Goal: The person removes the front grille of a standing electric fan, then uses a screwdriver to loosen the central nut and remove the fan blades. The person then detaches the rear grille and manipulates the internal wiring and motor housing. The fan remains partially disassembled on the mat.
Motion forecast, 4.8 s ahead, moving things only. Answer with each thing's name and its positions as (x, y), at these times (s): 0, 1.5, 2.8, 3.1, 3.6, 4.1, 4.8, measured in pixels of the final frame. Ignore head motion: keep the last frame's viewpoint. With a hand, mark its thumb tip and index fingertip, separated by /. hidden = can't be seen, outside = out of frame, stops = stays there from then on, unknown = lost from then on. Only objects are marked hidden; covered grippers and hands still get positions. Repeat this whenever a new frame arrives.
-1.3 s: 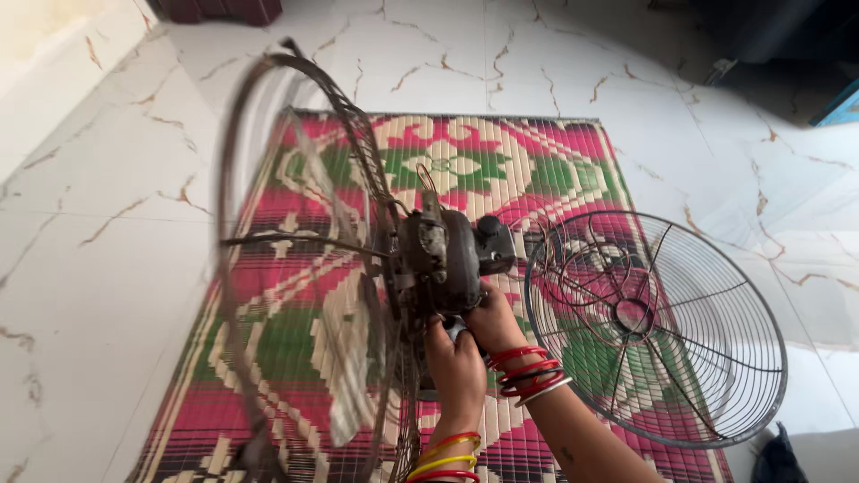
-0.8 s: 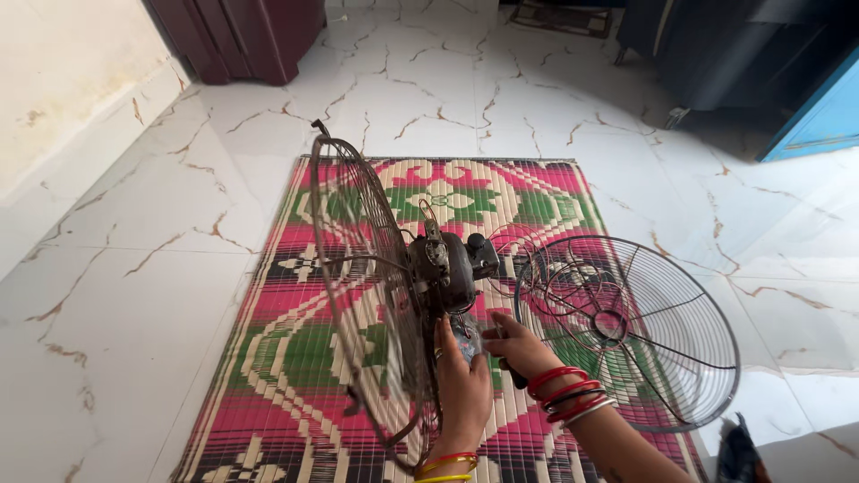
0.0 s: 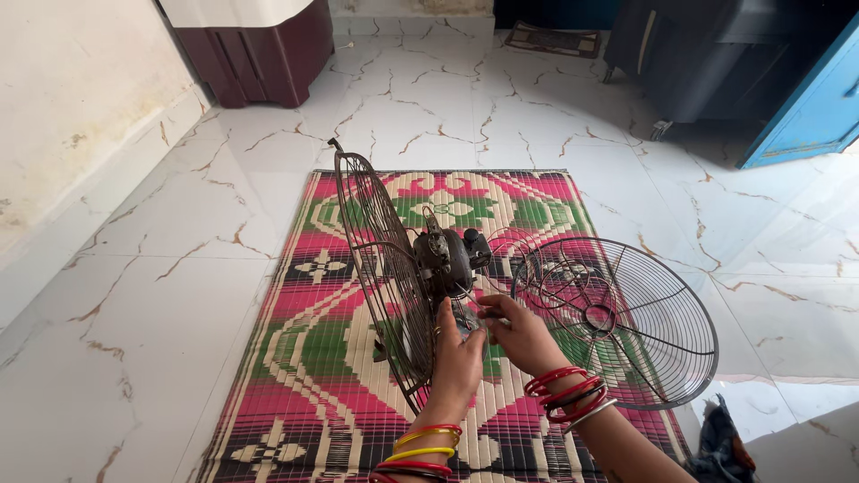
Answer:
standing electric fan: (423, 272) (415, 275) (415, 265) (412, 266) (405, 270) (374, 281) (381, 288)
black-handled screwdriver: (481, 310) (441, 277) (436, 275) (437, 273) hidden hidden (438, 274)
left hand: (479, 328)/(447, 298) (483, 311)/(436, 290) (476, 319)/(433, 283) (480, 320)/(435, 284) (496, 312)/(451, 282) (420, 323)/(436, 282) (377, 283)/(352, 232)
right hand: (489, 326)/(484, 306) (468, 289)/(466, 279) (462, 280)/(462, 273) (462, 281)/(464, 276) (462, 288)/(469, 279) (465, 273)/(453, 269) (468, 286)/(460, 273)

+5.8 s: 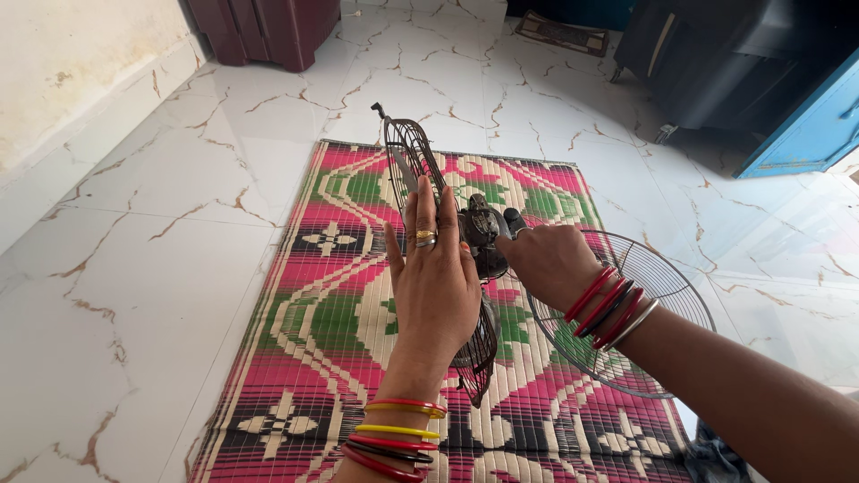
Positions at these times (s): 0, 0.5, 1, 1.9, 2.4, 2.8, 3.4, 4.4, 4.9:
left hand: (462, 244)/(443, 186) (464, 251)/(463, 195) (456, 248)/(460, 197) (461, 242)/(459, 191) (461, 243)/(461, 191) (461, 244)/(460, 191) (465, 229)/(467, 169) (455, 230)/(465, 188) (460, 227)/(469, 189)
right hand: (524, 258)/(520, 249) (521, 257)/(519, 252) (525, 257)/(521, 248) (524, 256)/(518, 247) (523, 256)/(521, 246) (515, 259)/(513, 250) (514, 255)/(517, 252) (504, 253)/(522, 247) (507, 249)/(514, 247)

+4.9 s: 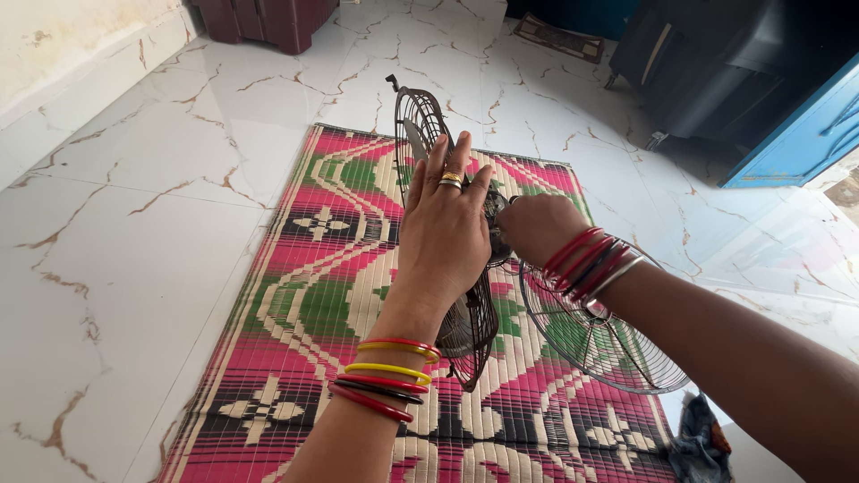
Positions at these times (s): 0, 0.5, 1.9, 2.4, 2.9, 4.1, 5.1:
right hand: (515, 235)/(521, 234) (523, 237)/(527, 241) (527, 238)/(537, 241) (530, 237)/(539, 240) (531, 236)/(535, 242) (532, 236)/(537, 238) (509, 225)/(522, 223)

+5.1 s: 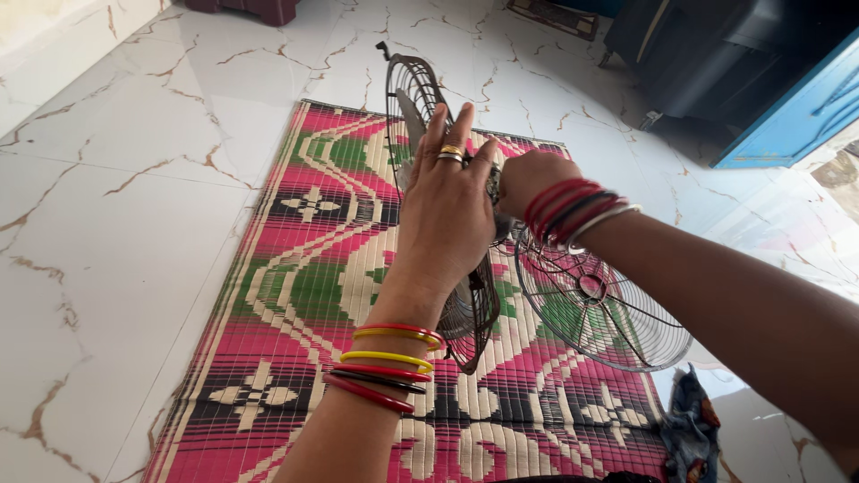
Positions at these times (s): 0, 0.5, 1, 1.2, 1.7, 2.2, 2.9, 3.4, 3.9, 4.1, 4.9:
left hand: (477, 182)/(492, 139) (477, 185)/(491, 146) (475, 182)/(497, 144) (478, 187)/(498, 150) (477, 185)/(493, 151) (476, 185)/(497, 152) (479, 185)/(501, 162) stops
right hand: (505, 202)/(519, 200) (519, 211)/(528, 214) (497, 218)/(513, 213) (497, 201)/(515, 197) (513, 201)/(521, 206) (497, 207)/(511, 207) (518, 209)/(526, 208) (517, 202)/(528, 201) (512, 202)/(527, 202) (522, 213)/(532, 215) (521, 220)/(513, 216)

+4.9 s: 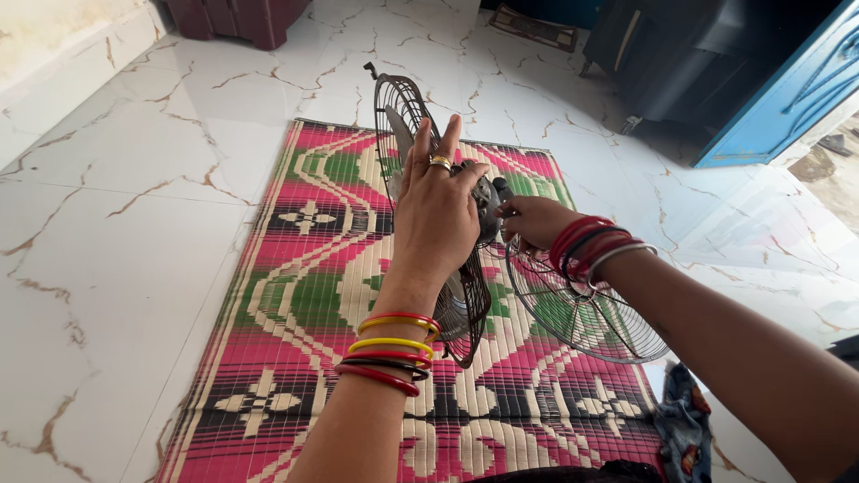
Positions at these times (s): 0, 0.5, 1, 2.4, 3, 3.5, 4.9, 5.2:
right hand: (505, 221)/(498, 219) (507, 232)/(508, 239) (505, 226)/(503, 236) (492, 212)/(507, 213) (500, 218)/(513, 228) stops

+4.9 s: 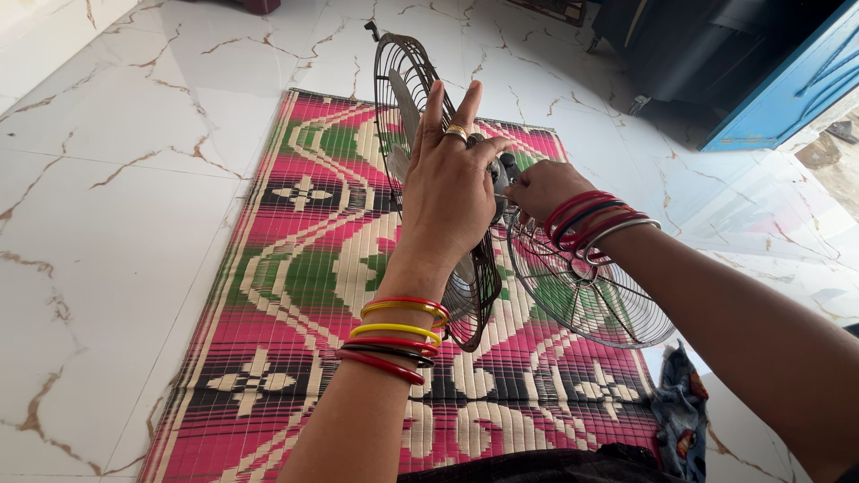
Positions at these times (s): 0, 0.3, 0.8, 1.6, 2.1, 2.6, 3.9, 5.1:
right hand: (507, 191)/(522, 213) (508, 190)/(525, 213) (507, 186)/(521, 207) (491, 181)/(509, 170) (506, 192)/(517, 191) (514, 195)/(511, 191) (506, 196)/(516, 192) (515, 194)/(520, 194)

